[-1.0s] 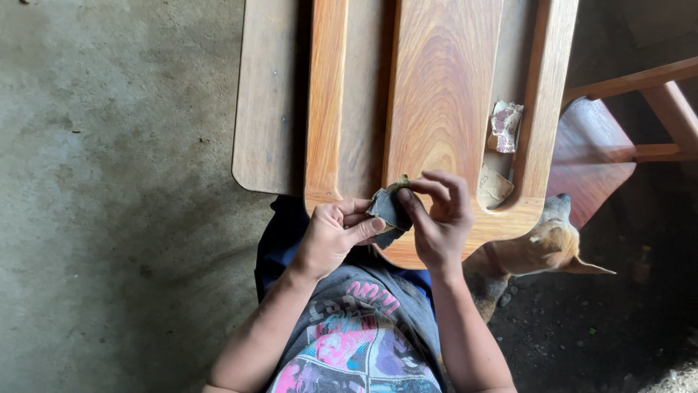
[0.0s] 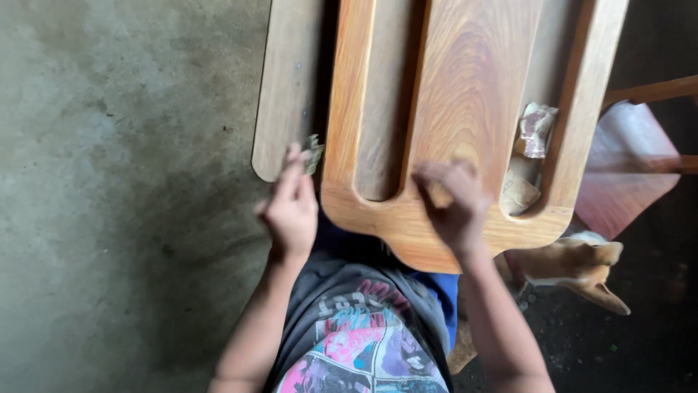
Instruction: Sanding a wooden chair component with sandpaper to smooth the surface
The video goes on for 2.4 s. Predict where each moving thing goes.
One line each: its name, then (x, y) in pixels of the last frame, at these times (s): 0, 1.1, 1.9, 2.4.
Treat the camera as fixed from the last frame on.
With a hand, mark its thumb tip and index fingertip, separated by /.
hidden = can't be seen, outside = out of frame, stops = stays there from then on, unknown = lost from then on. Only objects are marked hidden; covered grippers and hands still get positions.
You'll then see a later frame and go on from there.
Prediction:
folded gray sandpaper: (312, 155) (351, 133) (343, 112) (338, 100)
left hand: (304, 171)/(307, 159) (353, 155)/(353, 127) (381, 1)/outside (348, 126)/(346, 101)
right hand: (415, 176)/(414, 176) (483, 79)/(511, 60) (479, 243)/(478, 242) (550, 195)/(551, 214)

